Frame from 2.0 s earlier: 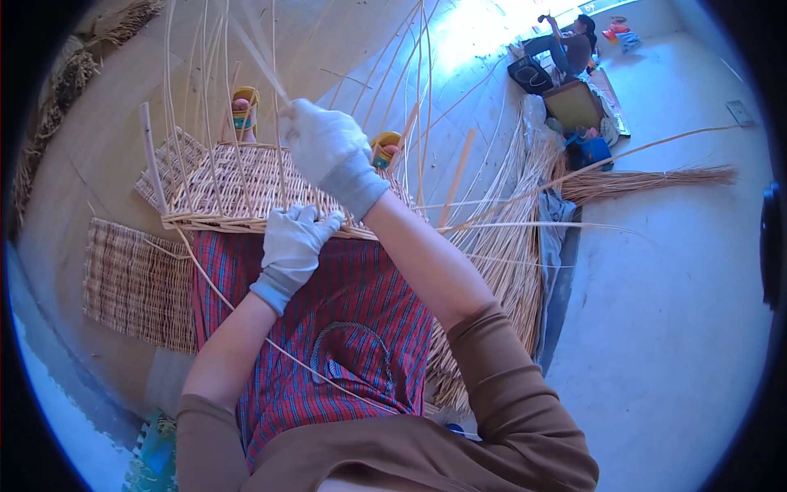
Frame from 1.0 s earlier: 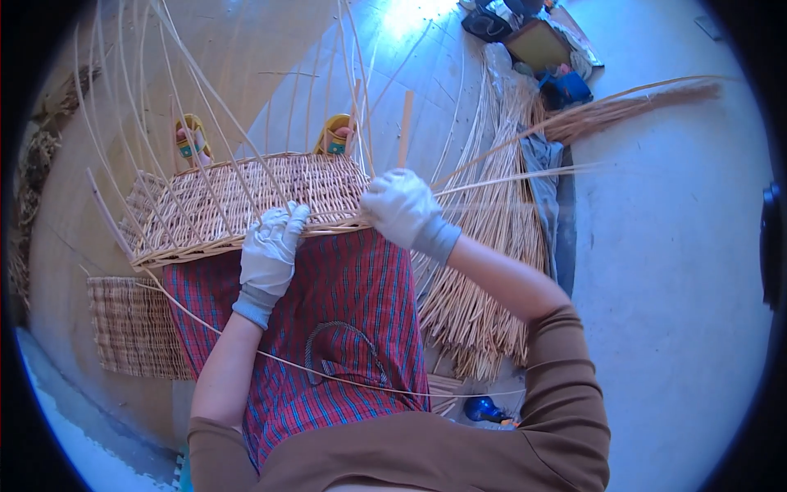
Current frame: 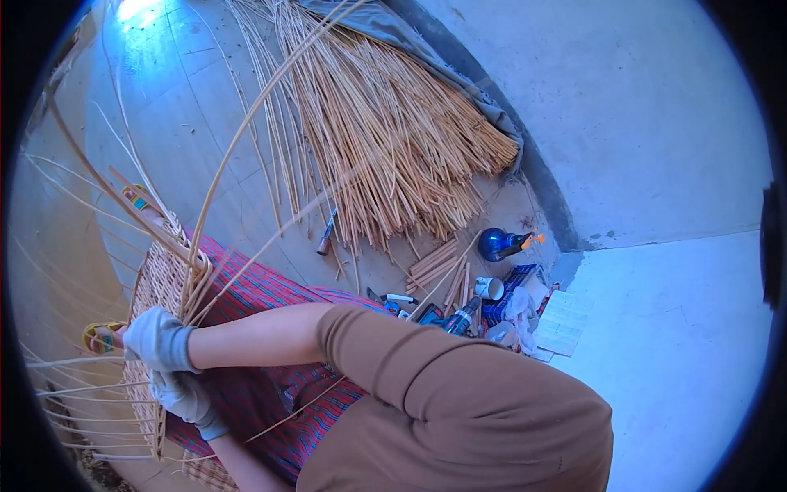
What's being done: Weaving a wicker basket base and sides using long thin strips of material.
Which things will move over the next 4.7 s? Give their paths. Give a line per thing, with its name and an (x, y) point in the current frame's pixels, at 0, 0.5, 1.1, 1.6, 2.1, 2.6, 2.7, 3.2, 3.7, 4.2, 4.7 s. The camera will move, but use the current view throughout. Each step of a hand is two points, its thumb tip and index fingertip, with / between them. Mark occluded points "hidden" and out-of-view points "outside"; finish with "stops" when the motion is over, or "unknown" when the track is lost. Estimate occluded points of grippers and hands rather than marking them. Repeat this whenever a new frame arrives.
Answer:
wicker basket with upright stakes: (156, 301) (145, 366) (148, 336) (152, 339) (149, 344) (146, 372) (146, 377) (142, 381) (147, 361) (145, 369) (136, 386)
long thin wicker strip: hidden hidden hidden (288, 166) (270, 283) (273, 354) (240, 334) (255, 285) (235, 198) (225, 206) (158, 223)
left hand: (175, 376)/(155, 365) (170, 393)/(155, 380) (169, 388)/(152, 377) (174, 391)/(157, 379) (182, 378)/(162, 370) (201, 366)/(189, 368) (210, 374)/(198, 376) (214, 380)/(204, 384) (193, 353)/(163, 344) (171, 346)/(166, 343) (183, 344)/(158, 333)
right hand: (139, 366)/(138, 357) (323, 193)/(336, 180) (303, 241)/(295, 223) (269, 228)/(268, 222) (259, 310)/(256, 303) (252, 367)/(247, 355) (223, 361)/(215, 354) (207, 355)/(203, 349) (189, 317)/(176, 289) (141, 284)/(112, 227) (78, 344)/(86, 343)

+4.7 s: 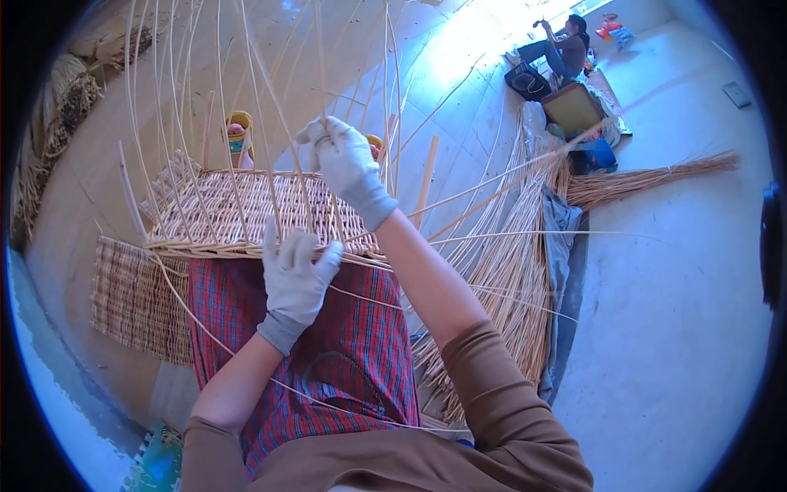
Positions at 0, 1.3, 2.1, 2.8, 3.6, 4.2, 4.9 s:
wicker basket with upright stakes: (271, 212) (295, 222) (289, 226) (287, 225) (289, 235) (286, 231) (260, 232)
long thin wicker strip: (461, 236) (472, 290) hidden hidden hidden hidden hidden
left hand: (334, 268)/(347, 243) (341, 267)/(346, 251) (332, 266)/(339, 253) (356, 272)/(367, 250) (335, 282)/(357, 250) (341, 273)/(354, 256) (394, 261)/(376, 246)
right hand: (310, 128)/(304, 139) (423, 272)/(445, 261) (452, 235)/(496, 206) (334, 138)/(340, 151) (393, 222)/(417, 184) (370, 242)/(384, 217) (380, 286)/(391, 274)

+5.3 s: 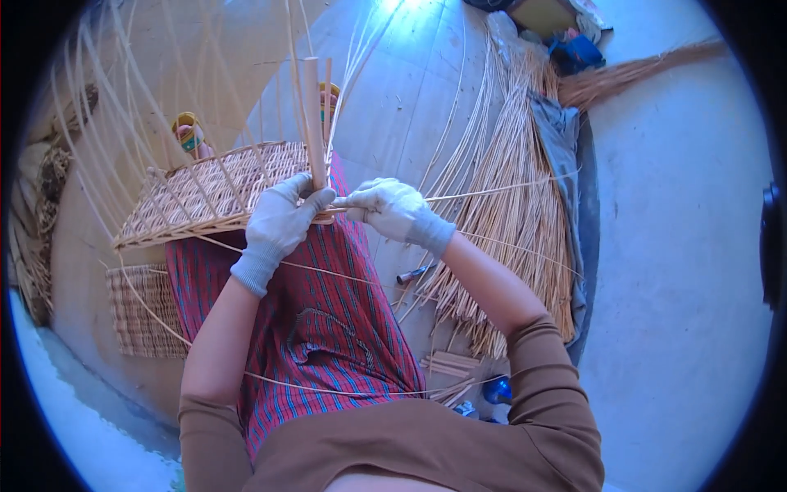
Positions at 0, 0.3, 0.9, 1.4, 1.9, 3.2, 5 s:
wicker basket with upright stakes: (228, 191) (244, 187) (227, 190) (189, 233) (269, 215) (253, 233) (262, 226)
left hand: (330, 197)/(324, 193) (316, 215)/(317, 196) (325, 214)/(317, 196) (271, 300)/(258, 284) (256, 322)/(253, 305) (222, 285)/(224, 264) (239, 288)/(224, 285)
right hand: (351, 215)/(346, 204) (353, 214)/(354, 187) (322, 186)/(318, 110) (305, 217)/(316, 164) (370, 265)/(371, 251) (401, 225)/(379, 225) (168, 183)/(172, 202)

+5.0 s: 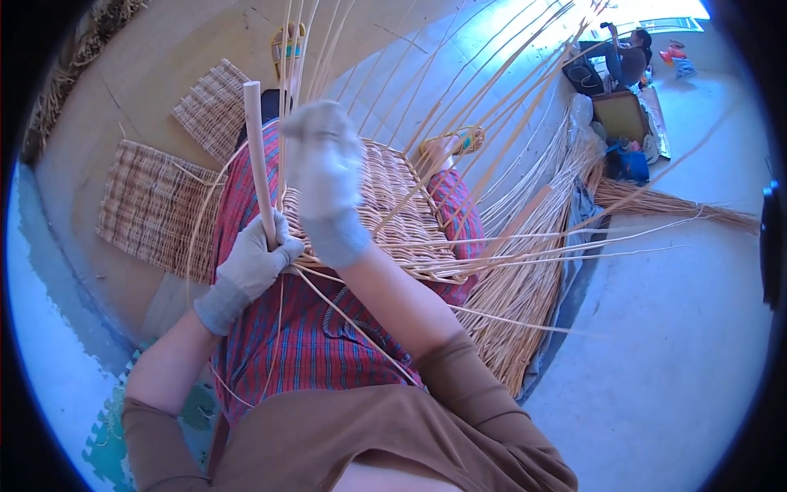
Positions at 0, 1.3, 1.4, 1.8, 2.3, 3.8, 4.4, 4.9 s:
wicker basket with upright stakes: (375, 207) (351, 203) (354, 198) (327, 205) (338, 207) (338, 211) (351, 204) (376, 210)
left hand: (299, 244)/(284, 234) (307, 230)/(278, 231) (309, 228)/(280, 230) (309, 223)/(280, 220) (328, 246)/(342, 209) (322, 269)/(343, 238) (340, 261)/(361, 233) (338, 263)/(357, 244)
right hand: (313, 111)/(294, 129) (384, 227)/(381, 210) (388, 217)/(393, 192) (302, 144)/(316, 132) (286, 120)/(295, 110) (305, 93)/(323, 93) (489, 264)/(475, 250) (427, 283)/(397, 282)

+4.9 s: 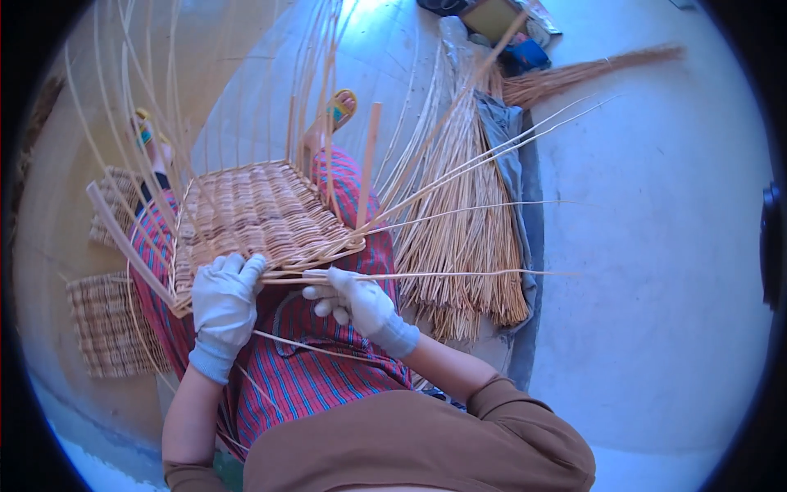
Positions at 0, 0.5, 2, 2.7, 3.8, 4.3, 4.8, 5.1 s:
wicker basket with upright stakes: (258, 224) (255, 224) (234, 227) (248, 225) (303, 217) (283, 215) (282, 220) (264, 222)
long thin wicker strip: hidden hidden hidden hidden (437, 216) (448, 240) (476, 317) (448, 293)
left hand: (254, 287)/(258, 262) (261, 284)/(257, 262) (272, 284)/(266, 260) (288, 271)/(293, 254) (293, 269)/(299, 242) (279, 270)/(276, 243) (291, 303)/(301, 285) (297, 322)/(299, 309)
right hand: (337, 263)/(314, 277) (333, 262)/(351, 201) (263, 143)/(267, 109) (216, 108)/(218, 108) (429, 242)/(428, 245) (394, 294)/(398, 287) (399, 306)/(410, 294) (367, 291)/(377, 283)

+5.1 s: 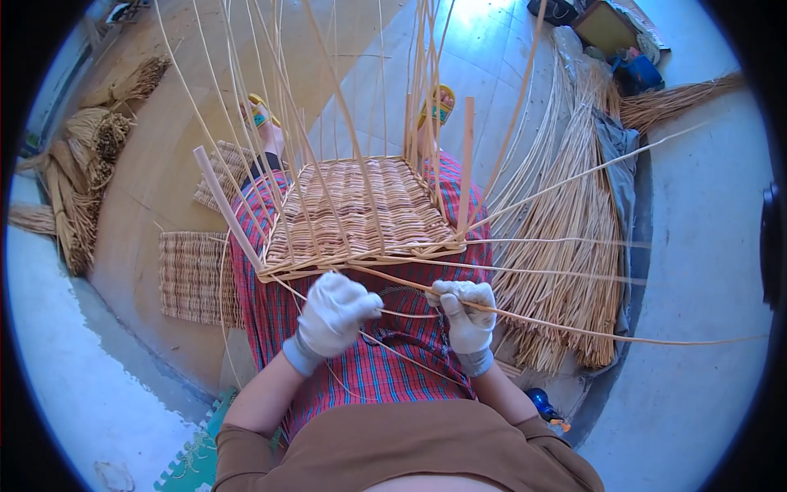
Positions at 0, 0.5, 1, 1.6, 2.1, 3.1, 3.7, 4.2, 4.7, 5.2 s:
wicker basket with upright stakes: (357, 212) (356, 211) (354, 211) (363, 212) (364, 210) (355, 209) (361, 211) (358, 214) (348, 212) (343, 194)
long thin wicker strip: (529, 320) (409, 313) (535, 267) (570, 237) (571, 170) hidden hidden hidden hidden hidden
left hand: (369, 313)/(374, 302) (388, 338)/(375, 316) (386, 270)/(391, 240) (386, 264)/(390, 246) (390, 253)/(389, 245) (377, 242)/(410, 201) (386, 238)/(405, 188) (400, 251)/(401, 188) (403, 243)/(406, 198) (374, 225)/(383, 190)
right hand: (448, 299)/(459, 293) (397, 316)/(401, 308) (505, 235)/(534, 212) (498, 188)/(502, 168) (536, 182)/(578, 159) (493, 178)/(513, 155) (400, 249)/(423, 232) (472, 236)/(449, 246) (399, 129)/(380, 71) (429, 218)/(447, 199)

